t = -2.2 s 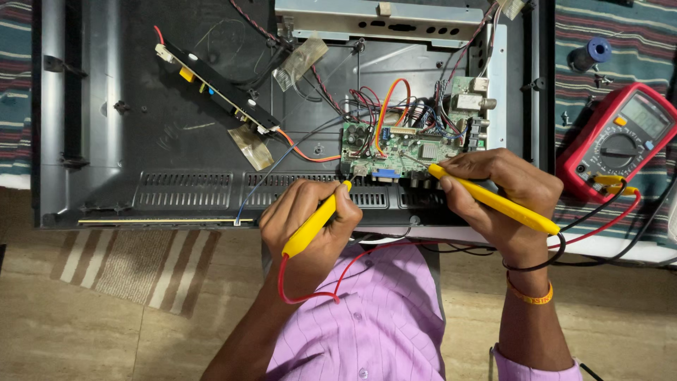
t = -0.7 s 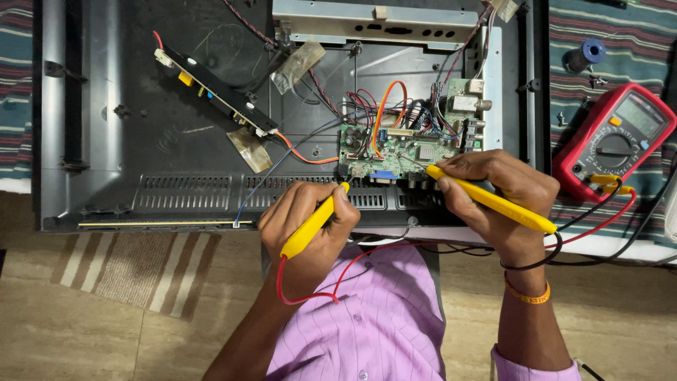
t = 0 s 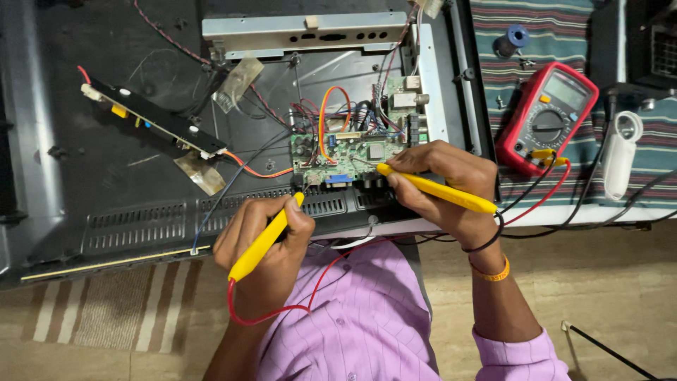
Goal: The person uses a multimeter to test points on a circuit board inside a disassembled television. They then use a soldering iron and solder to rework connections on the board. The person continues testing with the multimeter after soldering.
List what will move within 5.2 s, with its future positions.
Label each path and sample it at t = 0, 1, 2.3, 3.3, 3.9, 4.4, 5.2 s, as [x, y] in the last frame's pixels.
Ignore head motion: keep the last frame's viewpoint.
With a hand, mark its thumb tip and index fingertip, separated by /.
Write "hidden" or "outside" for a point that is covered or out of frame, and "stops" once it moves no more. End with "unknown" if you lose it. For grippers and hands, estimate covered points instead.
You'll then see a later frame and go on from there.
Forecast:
yellow multimeter probe with black lead: [438, 189] [438, 191] [432, 194] [426, 204] [427, 200] stops
right hand: [394, 173]/[404, 171] [391, 175]/[401, 169] [387, 179]/[397, 171] [382, 184]/[390, 176] [381, 181]/[392, 174] stops

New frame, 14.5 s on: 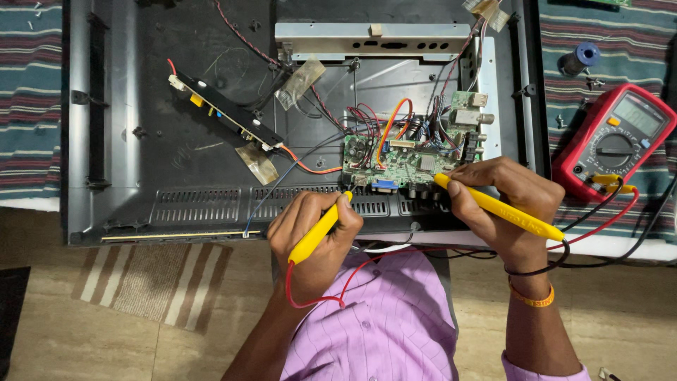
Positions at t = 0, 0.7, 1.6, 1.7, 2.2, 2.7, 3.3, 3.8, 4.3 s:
yellow multimeter probe with red lead: [319, 230] [320, 229] [320, 230] [320, 230] [319, 231] [317, 246] [315, 249] [317, 240] [318, 235]
yellow multimeter probe with black lead: [499, 207] [501, 208] [505, 208] [503, 209] [504, 212] [511, 225] [512, 278] [459, 266] [460, 257]
left hand: [347, 198]/[337, 201] [347, 198]/[338, 202] [348, 199]/[337, 203] [348, 199]/[337, 203] [350, 201]/[338, 207] [349, 219]/[335, 225] [348, 226]/[333, 233] [348, 214]/[335, 218] [347, 205]/[337, 209]
right hand: [453, 179]/[464, 184] [454, 178]/[466, 181] [455, 177]/[467, 183] [456, 178]/[467, 184] [459, 180]/[472, 187] [466, 198]/[476, 197] [472, 233]/[491, 217] [437, 219]/[451, 218] [435, 206]/[447, 206]

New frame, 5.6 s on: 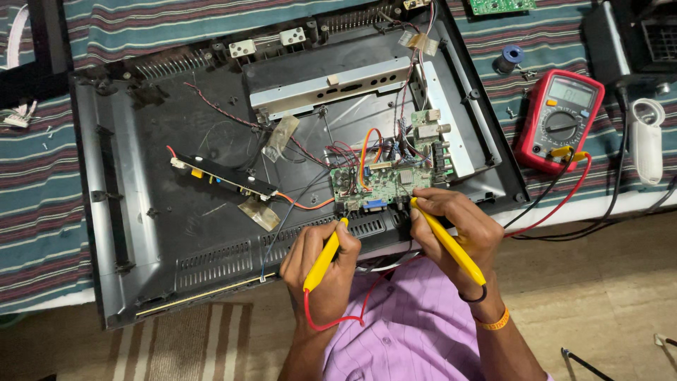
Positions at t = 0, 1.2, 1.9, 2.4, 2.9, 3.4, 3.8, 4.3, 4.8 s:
yellow multimeter probe with red lead: [325, 257] [326, 257] [326, 257] [326, 258] [327, 260] [329, 280] [466, 320] [661, 238] [657, 122]
yellow multimeter probe with black lead: [449, 242] [455, 245] [447, 240] [447, 239] [462, 243] [518, 294] [507, 349] outside outside
left hand: [343, 225]/[335, 229] [345, 228]/[337, 231] [345, 226]/[337, 230] [345, 227]/[338, 230] [353, 228]/[343, 231] [351, 247]/[341, 240] [465, 303]/[469, 266] [559, 320]/[571, 287] [476, 318]/[472, 293]
right hand: [417, 208]/[423, 202] [416, 211]/[425, 207] [413, 209]/[420, 201] [412, 207]/[421, 201] [424, 210]/[434, 202] [469, 244]/[491, 239] [477, 326]/[490, 315] [642, 263]/[668, 269] [658, 161]/[640, 133]

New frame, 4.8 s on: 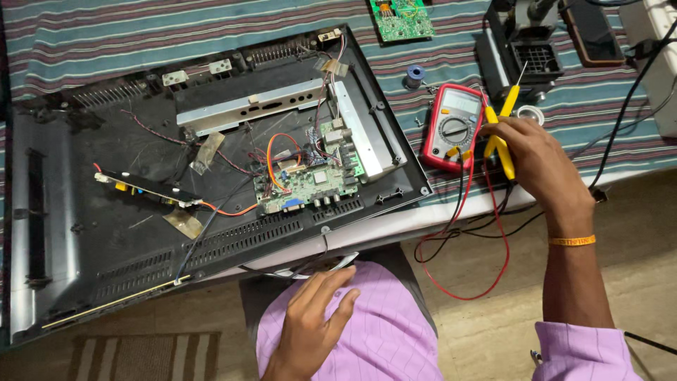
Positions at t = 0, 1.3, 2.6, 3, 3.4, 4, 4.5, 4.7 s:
yellow multimeter probe with red lead: [502, 119] [487, 118] stops
yellow multimeter probe with black lead: [500, 146] hidden [489, 165] stops
blue spool of solder wire: [414, 77] [407, 151] [310, 294] [305, 303] [237, 270] [254, 224] [248, 226] [246, 227]
left hand: [354, 294]/[349, 271] [326, 289]/[309, 254] [311, 296]/[300, 264] [298, 291]/[289, 285] [225, 252]/[217, 243] [244, 211]/[236, 207] [250, 209]/[243, 205] [253, 206]/[247, 202]
right hand: [504, 149]/[484, 126] [370, 170]/[375, 145] [323, 270]/[319, 259] [346, 265]/[349, 262] [475, 144]/[475, 147] [500, 80]/[501, 81] outside [579, 11]/[581, 7]

